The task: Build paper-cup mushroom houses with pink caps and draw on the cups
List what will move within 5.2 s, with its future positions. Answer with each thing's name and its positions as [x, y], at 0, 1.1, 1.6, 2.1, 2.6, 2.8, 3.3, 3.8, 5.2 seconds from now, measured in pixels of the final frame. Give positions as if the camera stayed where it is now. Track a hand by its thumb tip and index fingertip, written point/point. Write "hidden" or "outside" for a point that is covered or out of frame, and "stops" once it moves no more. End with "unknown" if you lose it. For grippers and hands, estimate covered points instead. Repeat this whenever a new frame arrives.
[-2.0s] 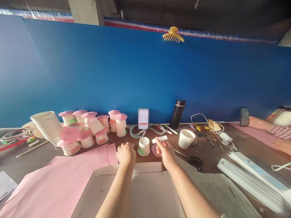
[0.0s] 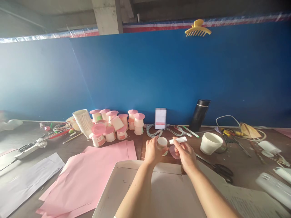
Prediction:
white glue stick: [179, 140] [178, 140] [177, 139] [177, 139] [175, 139] [175, 139] [175, 137] [175, 137] [173, 135]

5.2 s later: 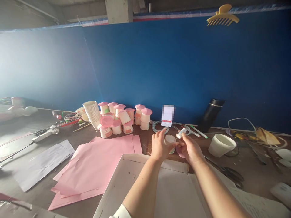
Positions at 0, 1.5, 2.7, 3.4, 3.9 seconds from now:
left hand: [176, 143]/[167, 129] [179, 140]/[179, 137] [171, 135]/[171, 137] [175, 140]/[177, 138] [175, 139]/[174, 138]
right hand: [182, 132]/[178, 133] [183, 134]/[179, 131] [184, 135]/[182, 129] [184, 136]/[185, 131] [181, 136]/[182, 131]

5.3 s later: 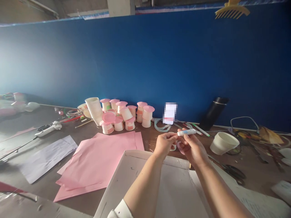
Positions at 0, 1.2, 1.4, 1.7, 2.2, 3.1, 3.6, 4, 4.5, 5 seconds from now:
white glue stick: [187, 132] [186, 132] [186, 132] [188, 132] [181, 133] stops
right hand: [185, 133]/[184, 129] [185, 134]/[183, 131] [184, 134]/[182, 131] [185, 134]/[185, 131] [188, 132]/[187, 126] [189, 133]/[188, 136] [189, 134]/[186, 130] [191, 133]/[186, 131] [192, 133]/[187, 128] [190, 134]/[187, 132]

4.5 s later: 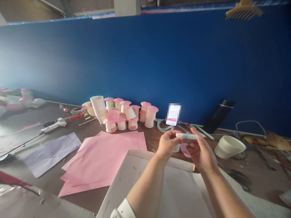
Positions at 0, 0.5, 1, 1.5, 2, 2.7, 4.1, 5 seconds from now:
small white paper cup with green print: [176, 148] [176, 148] [176, 148] [176, 148] [176, 148] [177, 142] stops
white glue stick: [186, 136] [186, 137] [187, 137] [192, 136] [194, 135] [188, 135] [190, 133] [187, 134]
left hand: [186, 136]/[180, 134] [187, 137]/[180, 135] [188, 137]/[181, 135] [186, 136]/[182, 132] [178, 129]/[176, 130] [182, 144]/[175, 136] [182, 145]/[176, 136] [181, 147]/[172, 138]
right hand: [198, 135]/[192, 130] [195, 136]/[192, 134] [194, 136]/[189, 133] [188, 137]/[187, 131] [191, 136]/[189, 131] [184, 135]/[183, 133] [186, 133]/[185, 133] [183, 134]/[183, 135]

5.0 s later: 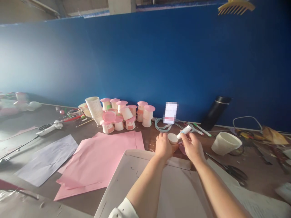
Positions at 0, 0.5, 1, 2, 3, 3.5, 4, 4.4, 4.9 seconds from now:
left hand: [178, 145]/[170, 137] [176, 144]/[170, 135] [178, 145]/[172, 135] [177, 144]/[169, 135] [176, 143]/[170, 134] [176, 142]/[167, 134] [177, 144]/[168, 132] [182, 140]/[173, 130] [182, 136]/[181, 137]
right hand: [180, 132]/[180, 133] [181, 133]/[180, 132] [184, 131]/[182, 132] [180, 131]/[180, 132] [182, 130]/[181, 130] [179, 134]/[179, 134] [185, 128]/[181, 131] [189, 131]/[185, 131] [188, 132]/[185, 130]

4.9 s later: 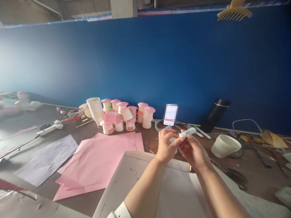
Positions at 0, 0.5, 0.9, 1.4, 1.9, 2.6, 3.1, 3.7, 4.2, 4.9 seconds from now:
left hand: [182, 138]/[181, 139] [183, 137]/[184, 140] [181, 137]/[183, 141] [180, 138]/[182, 140] [179, 138]/[182, 141] [180, 138]/[185, 142] [179, 139]/[180, 140] [172, 136]/[174, 137] [168, 134]/[171, 135] [167, 137]/[169, 136]

